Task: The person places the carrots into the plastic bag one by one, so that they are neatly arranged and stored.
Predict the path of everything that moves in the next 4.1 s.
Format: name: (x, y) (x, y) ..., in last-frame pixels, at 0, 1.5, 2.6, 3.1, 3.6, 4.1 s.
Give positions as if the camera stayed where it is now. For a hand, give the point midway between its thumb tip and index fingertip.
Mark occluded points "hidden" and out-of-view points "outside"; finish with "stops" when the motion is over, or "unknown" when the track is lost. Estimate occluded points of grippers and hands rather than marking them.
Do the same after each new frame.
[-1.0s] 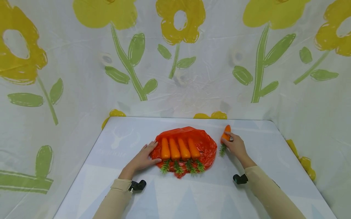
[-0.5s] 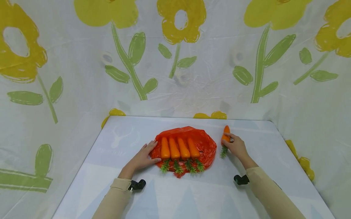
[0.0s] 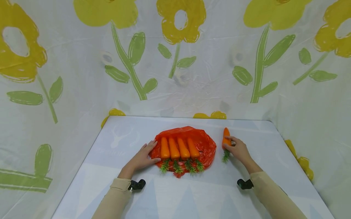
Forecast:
orange toy carrot with green leaves: (227, 139) (227, 147) (227, 146) (226, 145) (226, 144) (222, 144)
right hand: (224, 142) (225, 152) (225, 151) (225, 150) (225, 149) (222, 150)

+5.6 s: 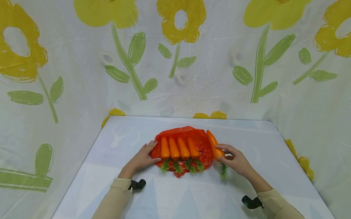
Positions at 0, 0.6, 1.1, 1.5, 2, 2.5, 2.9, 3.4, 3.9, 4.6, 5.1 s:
orange toy carrot with green leaves: (215, 146) (209, 150) (205, 149) (203, 148) stops
right hand: (216, 153) (210, 156) (204, 154) (203, 152) (202, 152) (201, 150) (201, 149) (200, 150) (200, 152) (203, 151) (208, 150)

